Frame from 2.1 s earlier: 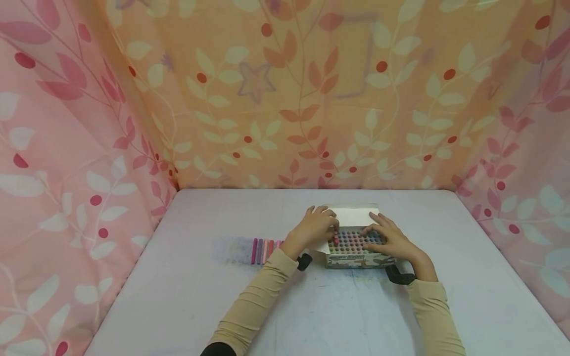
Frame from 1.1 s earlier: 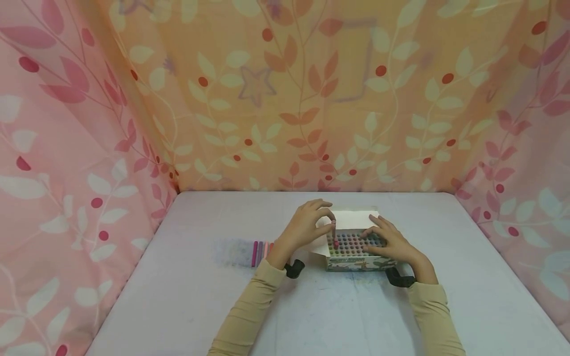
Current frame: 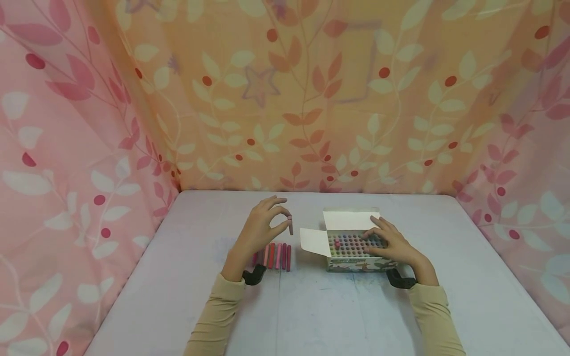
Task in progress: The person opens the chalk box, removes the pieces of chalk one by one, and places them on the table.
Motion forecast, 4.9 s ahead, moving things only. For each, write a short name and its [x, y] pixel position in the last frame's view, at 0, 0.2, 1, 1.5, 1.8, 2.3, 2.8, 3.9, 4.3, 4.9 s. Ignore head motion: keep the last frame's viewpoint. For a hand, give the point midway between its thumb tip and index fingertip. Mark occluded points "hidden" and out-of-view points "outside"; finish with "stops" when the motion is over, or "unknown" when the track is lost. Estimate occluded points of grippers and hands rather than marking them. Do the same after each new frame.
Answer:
mauve chalk stick: [290, 225] [280, 231] [256, 241] [251, 253] stops
left hand: [288, 222] [277, 225] [254, 235] [250, 241] [250, 241] [251, 242] [252, 239] [308, 230] [328, 237] [336, 241]

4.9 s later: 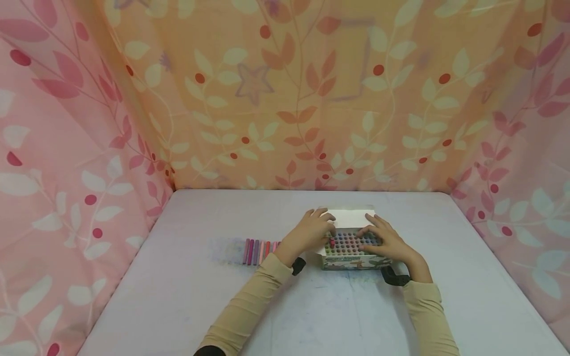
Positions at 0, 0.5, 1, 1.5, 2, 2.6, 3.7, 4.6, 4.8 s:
dusty pink chalk stick: [332, 235] [334, 234] [334, 233] [328, 233] [304, 235] [263, 237] [241, 251] stops
left hand: [331, 239] [334, 239] [334, 230] [325, 226] [300, 228] [262, 230] [240, 240] [250, 236] [261, 233]

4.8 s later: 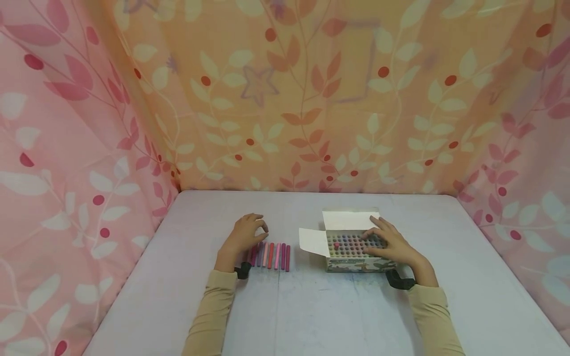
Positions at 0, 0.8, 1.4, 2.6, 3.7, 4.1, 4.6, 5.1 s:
reddish-pink chalk stick: [337, 245] [337, 245] [336, 246] [331, 235] [278, 232] [261, 240] [239, 252] hidden
left hand: [265, 234] [314, 236] [335, 246] [330, 235] [276, 225] [258, 231] [237, 241] unknown

